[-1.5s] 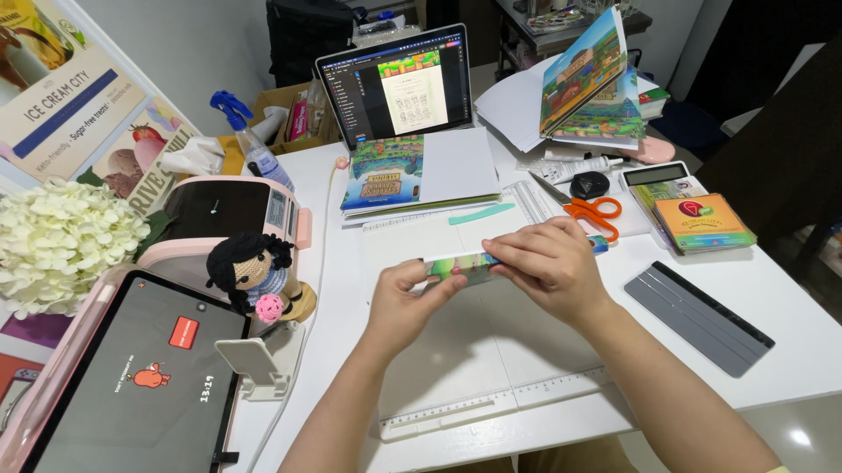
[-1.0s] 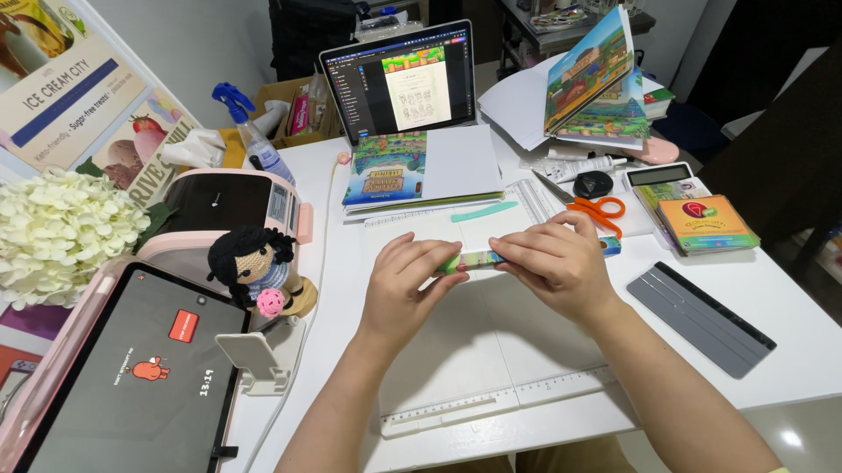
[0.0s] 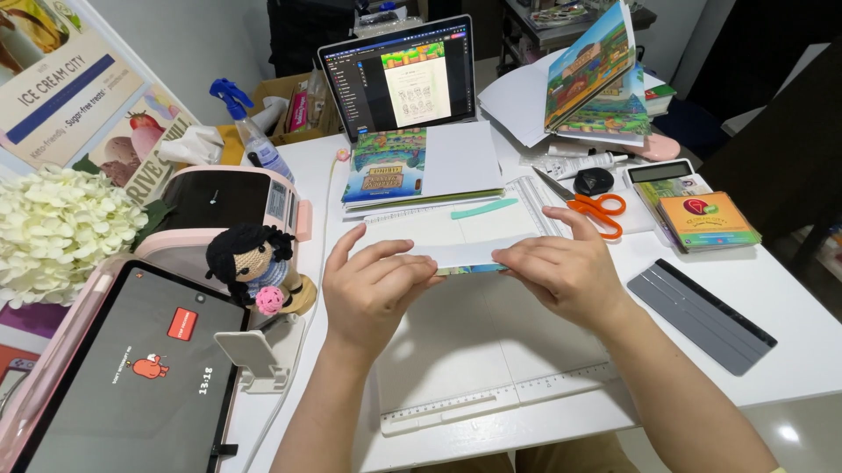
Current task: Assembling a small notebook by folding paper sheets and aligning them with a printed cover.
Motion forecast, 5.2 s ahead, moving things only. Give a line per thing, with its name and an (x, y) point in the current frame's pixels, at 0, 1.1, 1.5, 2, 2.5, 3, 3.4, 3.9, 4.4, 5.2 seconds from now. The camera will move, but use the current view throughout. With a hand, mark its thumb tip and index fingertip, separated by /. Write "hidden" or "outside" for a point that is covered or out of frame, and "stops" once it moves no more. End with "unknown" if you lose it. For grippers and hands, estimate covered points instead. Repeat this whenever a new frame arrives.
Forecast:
Stardew Valley printed cover sheet: (467, 260) (447, 294) (440, 290) (450, 258) (471, 281) (473, 271) (475, 271) (464, 265) (447, 274) (449, 281)
left hand: (438, 271)/(431, 269) (386, 242)/(384, 243) (374, 229)/(374, 230) (416, 269)/(405, 247) (461, 282)/(462, 270) (457, 276)/(460, 260) (460, 276)/(462, 259) (456, 270)/(456, 249) (474, 279)/(480, 264) (468, 280)/(469, 264)
right hand: (503, 268)/(496, 259) (523, 254)/(525, 254) (529, 264)/(517, 256) (524, 254)/(521, 245) (502, 274)/(510, 265) (505, 271)/(505, 248) (509, 269)/(507, 249) (501, 262)/(504, 256) (475, 281)/(468, 283) (493, 274)/(489, 264)

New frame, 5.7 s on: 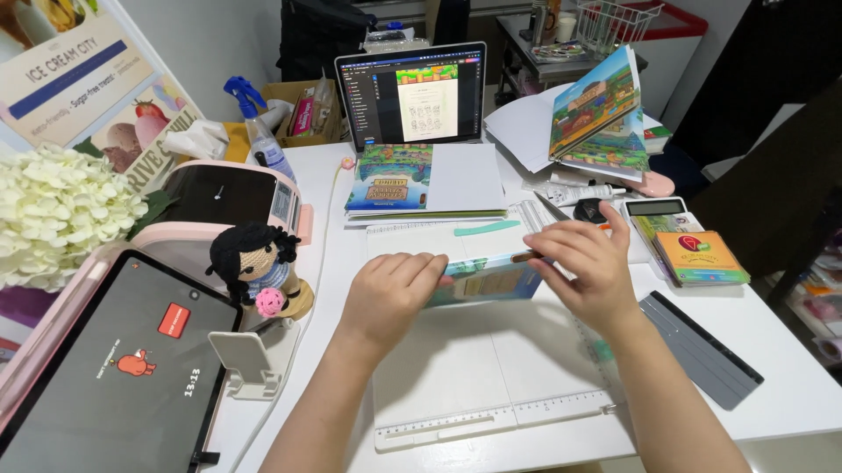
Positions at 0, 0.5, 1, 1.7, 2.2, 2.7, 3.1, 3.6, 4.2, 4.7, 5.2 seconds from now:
Stardew Valley printed cover sheet: (467, 280) (475, 285) (483, 280) (480, 279) (481, 285) (482, 281) (483, 296) (471, 284) (460, 273) (461, 274) (469, 277)
left hand: (445, 279)/(446, 262) (461, 287)/(460, 273) (456, 280)/(453, 263) (459, 288)/(459, 269) (455, 288)/(458, 281) (464, 287)/(466, 281) (475, 302)/(472, 304) (450, 291)/(449, 276) (424, 261)/(422, 259) (405, 251)/(405, 246) (438, 267)/(441, 257)
right hand: (529, 258)/(527, 243) (503, 278)/(499, 269) (522, 261)/(516, 252) (511, 275)/(507, 263) (509, 279)/(504, 269) (508, 279)/(507, 277) (490, 298)/(490, 297) (501, 293)/(499, 285) (513, 290)/(509, 277) (530, 280)/(522, 272) (512, 284)/(506, 263)

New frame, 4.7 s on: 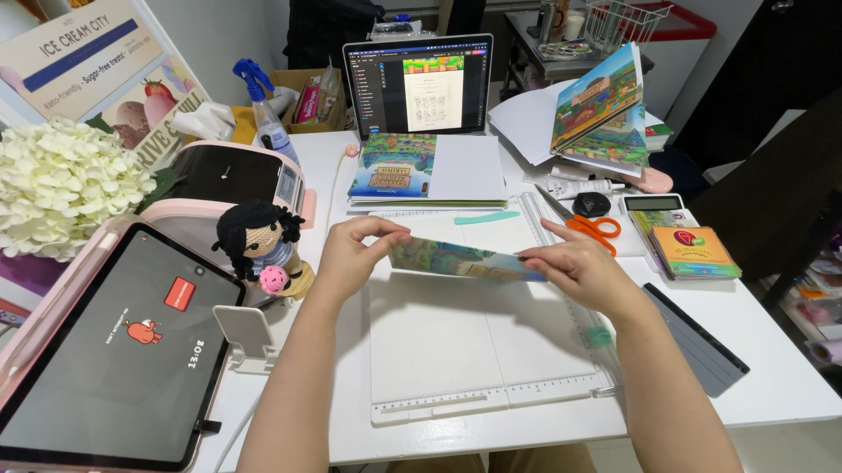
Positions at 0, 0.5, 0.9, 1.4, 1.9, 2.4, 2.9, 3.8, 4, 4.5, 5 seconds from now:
Stardew Valley printed cover sheet: (463, 260) (471, 264) (473, 266) (488, 248) (471, 233) (473, 255) (470, 257) (476, 275) (479, 273) (488, 280) (474, 284)
left hand: (409, 236)/(409, 231) (441, 253)/(444, 243) (440, 258)/(443, 249) (452, 250)/(447, 243) (401, 218)/(419, 242) (400, 229)/(418, 265) (397, 232)/(418, 263) (409, 227)/(439, 258) (411, 228)/(439, 257) (423, 233)/(434, 269) (412, 223)/(453, 258)
right hand: (531, 268)/(523, 261) (513, 271)/(508, 250) (521, 262)/(519, 258) (521, 250)/(582, 204) (503, 258)/(498, 261) (560, 255)/(475, 265) (548, 254)/(468, 265) (557, 254)/(475, 268) (554, 251)/(479, 260) (554, 242)/(494, 239) (552, 227)/(539, 215)

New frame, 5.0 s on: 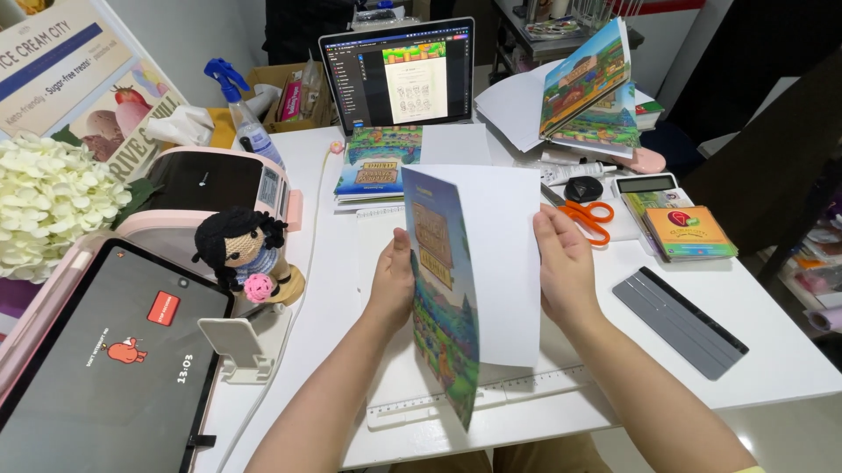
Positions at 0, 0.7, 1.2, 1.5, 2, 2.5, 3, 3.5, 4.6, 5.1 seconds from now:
Stardew Valley printed cover sheet: (463, 279) (486, 264) (514, 213) (475, 227) (469, 277) (471, 294) (454, 298) (444, 257) (449, 262) (448, 264)
left hand: (395, 221)/(440, 253) (414, 230)/(439, 235) (427, 247)/(441, 218) (377, 221)/(402, 243) (395, 236)/(397, 230) (395, 268)/(398, 261) (388, 326)/(405, 315) (405, 312)/(379, 280) (479, 339)/(472, 290) (447, 341)/(422, 298)
right hand: (540, 215)/(527, 203) (526, 227)/(537, 207) (537, 215)/(593, 170) (507, 246)/(554, 159) (515, 230)/(512, 228) (513, 242)/(508, 244) (510, 301)/(502, 297) (507, 289)/(513, 261) (476, 321)/(473, 293) (487, 315)/(485, 292)

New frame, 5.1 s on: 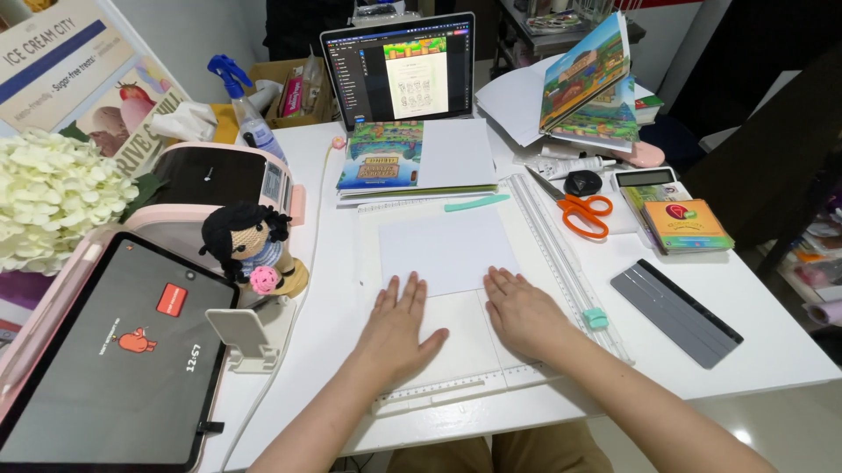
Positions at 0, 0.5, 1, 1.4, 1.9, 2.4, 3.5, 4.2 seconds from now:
Stardew Valley printed cover sheet: (447, 254) (448, 250) (453, 261) (463, 260) (467, 271) (471, 281) (474, 289) (473, 306)
left hand: (447, 328)/(422, 287) (429, 325)/(398, 283) (394, 263)/(374, 253) (408, 260)/(397, 233) (411, 270)/(407, 247) (407, 275)/(406, 257) (397, 283)/(409, 277) (400, 289)/(415, 278)
right hand: (486, 303)/(484, 282) (518, 290)/(511, 272) (509, 244)/(515, 231) (503, 235)/(501, 223) (511, 264)/(508, 247) (510, 264)/(502, 248) (527, 263)/(516, 243) (532, 275)/(514, 270)

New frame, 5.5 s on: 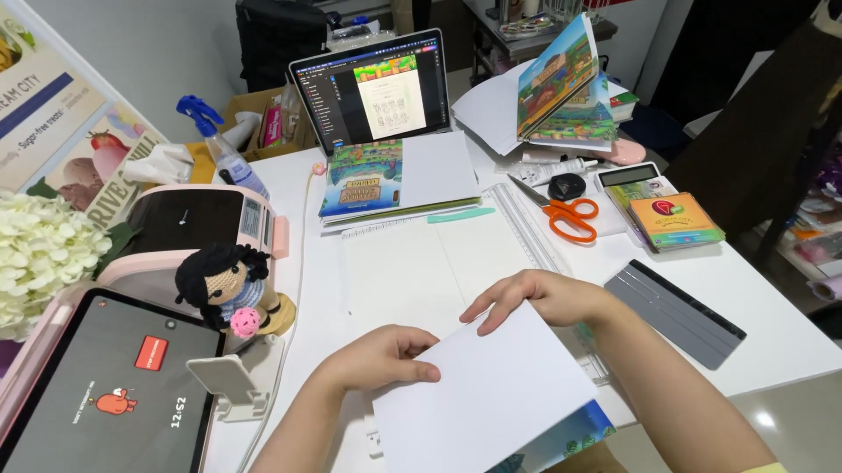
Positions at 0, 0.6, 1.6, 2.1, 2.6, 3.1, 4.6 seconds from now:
Stardew Valley printed cover sheet: (484, 392) (479, 406) (484, 408) (491, 402) (487, 412) (486, 419) (469, 383)
left hand: (440, 374)/(449, 367) (456, 393)/(422, 379) (462, 359)/(417, 364) (443, 347)/(404, 356) (460, 380)/(417, 365) (458, 384)/(403, 348) (402, 329)/(375, 344)
right hand: (522, 308)/(484, 335) (465, 371)/(475, 370) (470, 361)/(500, 356) (478, 354)/(515, 338) (459, 371)/(482, 373) (462, 378)/(498, 356) (511, 311)/(536, 322)

